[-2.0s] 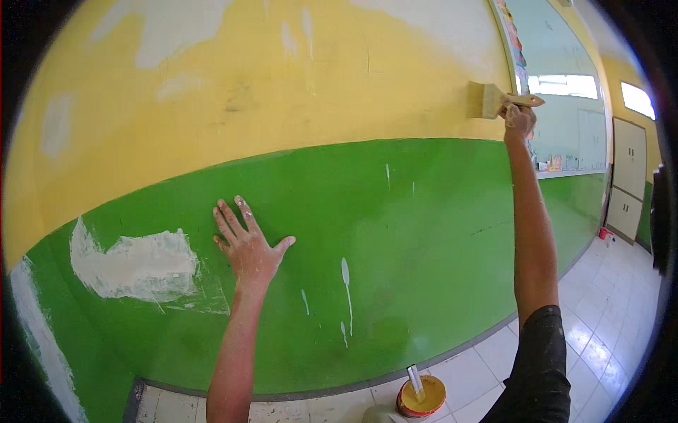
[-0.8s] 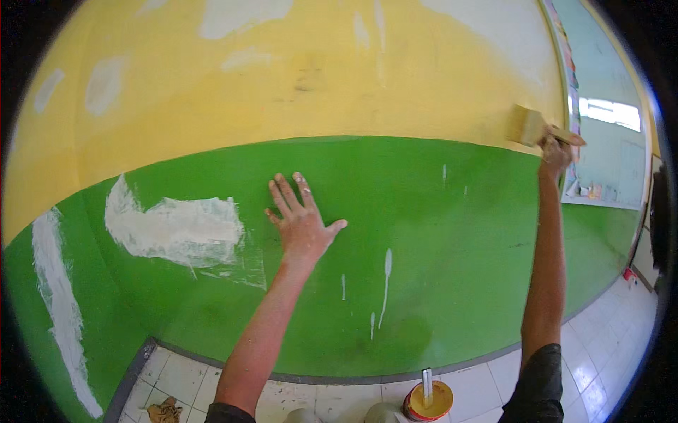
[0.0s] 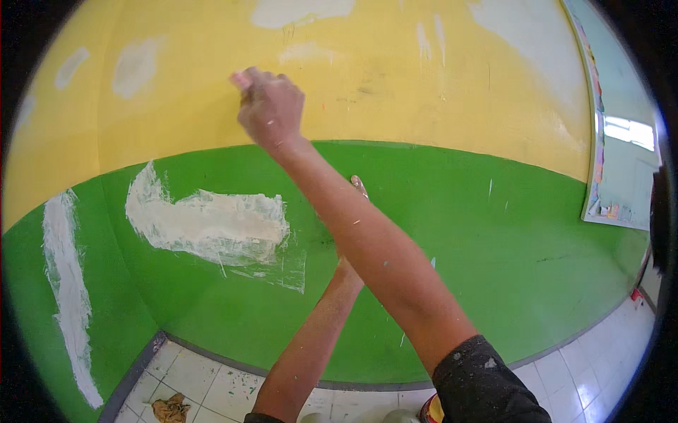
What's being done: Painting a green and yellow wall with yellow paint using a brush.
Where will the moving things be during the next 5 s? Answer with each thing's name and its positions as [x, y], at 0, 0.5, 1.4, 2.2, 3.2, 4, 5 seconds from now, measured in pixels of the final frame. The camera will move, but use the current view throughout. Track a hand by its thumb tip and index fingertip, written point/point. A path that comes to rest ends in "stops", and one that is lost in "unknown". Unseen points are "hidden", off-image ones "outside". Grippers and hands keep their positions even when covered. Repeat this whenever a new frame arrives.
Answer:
wide paintbrush with wooden handle: [246, 82] [523, 94] [344, 56] [544, 313] [461, 409] [483, 410] [475, 411]
left hand: [378, 229]/[355, 189] [396, 226]/[354, 177] [392, 226]/[356, 179] [384, 221]/[342, 170] [328, 188]/[361, 199] [370, 217]/[341, 167] [373, 223]/[341, 174]
right hand: [246, 85]/[247, 81] [528, 92]/[529, 85] [342, 47]/[351, 42] [559, 316]/[557, 307] [466, 401]/[466, 406] [494, 410]/[493, 406] [486, 412]/[487, 409]

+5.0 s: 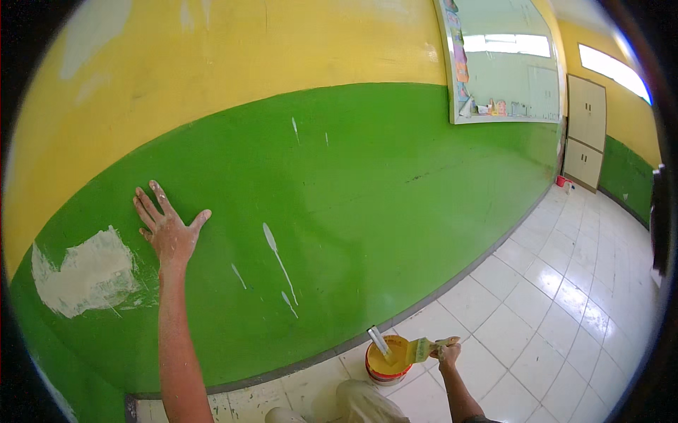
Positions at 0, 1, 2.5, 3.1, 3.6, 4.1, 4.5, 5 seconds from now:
wide paintbrush with wooden handle: [428, 348] [460, 41] [408, 28] [415, 30] [421, 36] [423, 49] [425, 53] [378, 42]
left hand: [201, 212]/[149, 182] [335, 166]/[298, 118] [329, 167]/[293, 119] [327, 167]/[293, 118] unknown
right hand: [440, 344]/[439, 342] [462, 42]/[464, 41] [408, 33]/[411, 31] [416, 35]/[421, 32] [422, 40]/[426, 40] [421, 47]/[427, 52] [421, 50]/[430, 52] [365, 39]/[373, 41]

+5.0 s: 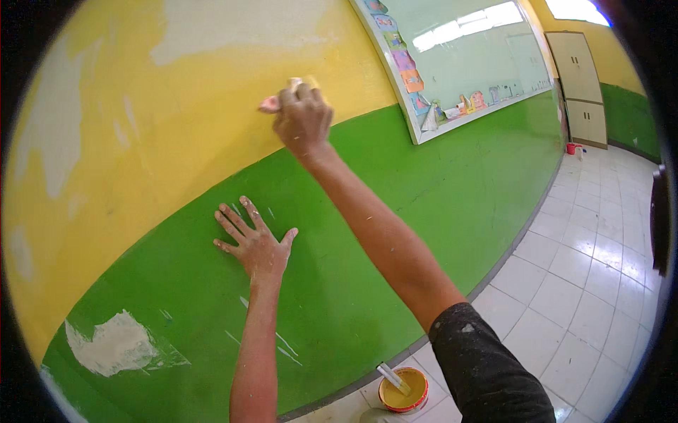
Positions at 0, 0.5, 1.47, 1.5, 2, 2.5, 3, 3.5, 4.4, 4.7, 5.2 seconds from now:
wide paintbrush with wooden handle: [290, 95] [356, 78] [167, 119] [187, 106] [301, 58] [72, 206] [247, 67] [77, 225] [164, 106] [60, 238] [106, 167]
left hand: [292, 232]/[244, 199] [213, 279]/[165, 260] [180, 285]/[133, 272] stops
right hand: [276, 98]/[285, 96] [360, 73]/[359, 67] [158, 118]/[161, 112] [184, 101]/[186, 94] [296, 46]/[303, 41] [78, 208]/[79, 206] [247, 61]/[247, 48] [83, 215]/[78, 210] [155, 103]/[161, 100] [65, 236]/[62, 234] [102, 161]/[109, 152]

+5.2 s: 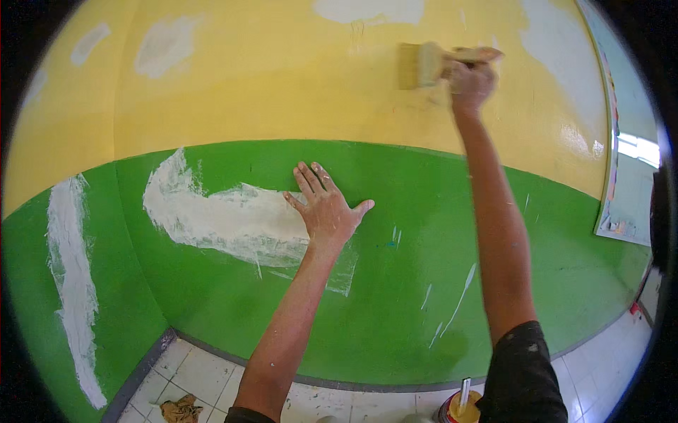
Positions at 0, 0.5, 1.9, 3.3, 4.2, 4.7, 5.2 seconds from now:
wide paintbrush with wooden handle: [444, 62] [402, 44] [355, 53] [557, 155] [539, 135] [605, 178] [552, 193]
right hand: [449, 55]/[457, 56] [406, 48]/[400, 40] [357, 48]/[366, 44] [562, 158]/[562, 147] [539, 139]/[543, 132] [604, 175]/[607, 174] [550, 198]/[558, 193]

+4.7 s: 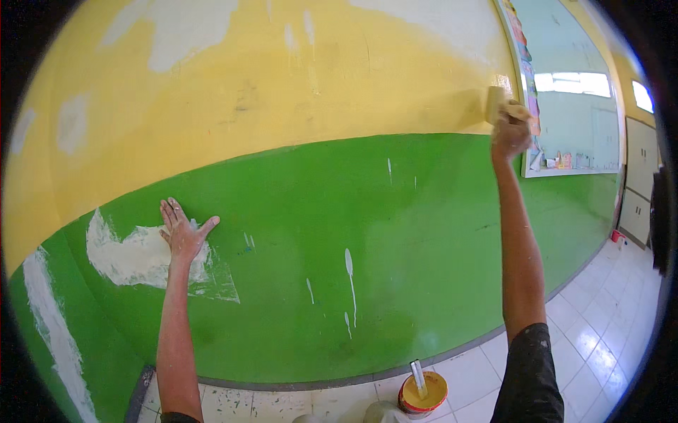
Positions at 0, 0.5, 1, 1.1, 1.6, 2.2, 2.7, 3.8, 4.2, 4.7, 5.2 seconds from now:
wide paintbrush with wooden handle: [504, 108] [382, 150] [454, 366] [452, 375] [439, 389] [450, 392] [447, 390] [351, 375] [293, 396] [275, 402] [263, 406]
red bucket of yellow paint: [423, 393] [423, 393] [423, 393] [423, 393] [421, 398] [426, 399] [425, 397] [324, 391] [271, 411] [258, 411] [249, 414]
left hand: [214, 221]/[169, 200] [204, 221]/[165, 208] [369, 348]/[346, 334] [391, 366]/[372, 356] [402, 393]/[399, 397] [403, 391]/[404, 395] [406, 392]/[407, 395] [286, 388]/[292, 391] [240, 405]/[246, 409] [229, 407]/[235, 410] [223, 409]/[228, 411]
right hand: [502, 105]/[506, 102] [381, 157]/[393, 148] [461, 367]/[462, 358] [455, 376]/[457, 370] [442, 385]/[444, 389] [456, 389]/[459, 388] [459, 381]/[460, 384] [352, 364]/[356, 364] [292, 386]/[297, 386] [274, 394]/[280, 396] [264, 396]/[268, 400]

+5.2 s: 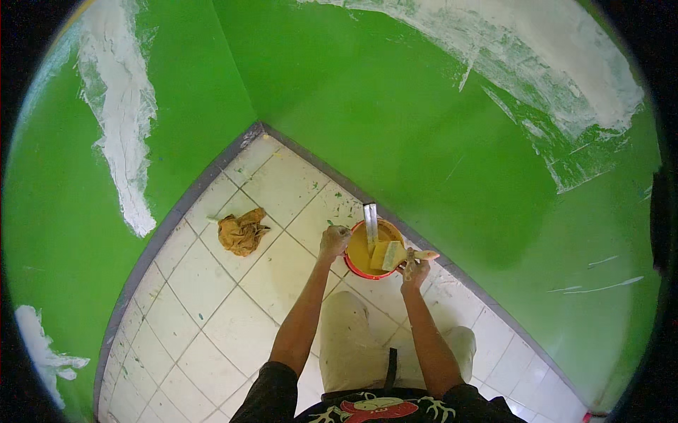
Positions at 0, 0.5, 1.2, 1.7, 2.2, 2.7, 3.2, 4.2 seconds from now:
wide paintbrush with wooden handle: [400, 256] [406, 254] [414, 254] [415, 253] [422, 251] [421, 249] [416, 253] hidden
red bucket of yellow paint: [374, 250] [375, 247] [370, 246] [369, 248] [365, 248] [366, 249] [376, 246] [335, 264]
right hand: [413, 248]/[411, 251] [410, 250]/[412, 255] [419, 250]/[420, 255] [417, 251]/[418, 254] [422, 250]/[424, 253] [428, 247]/[430, 249] [439, 261]/[430, 259] unknown

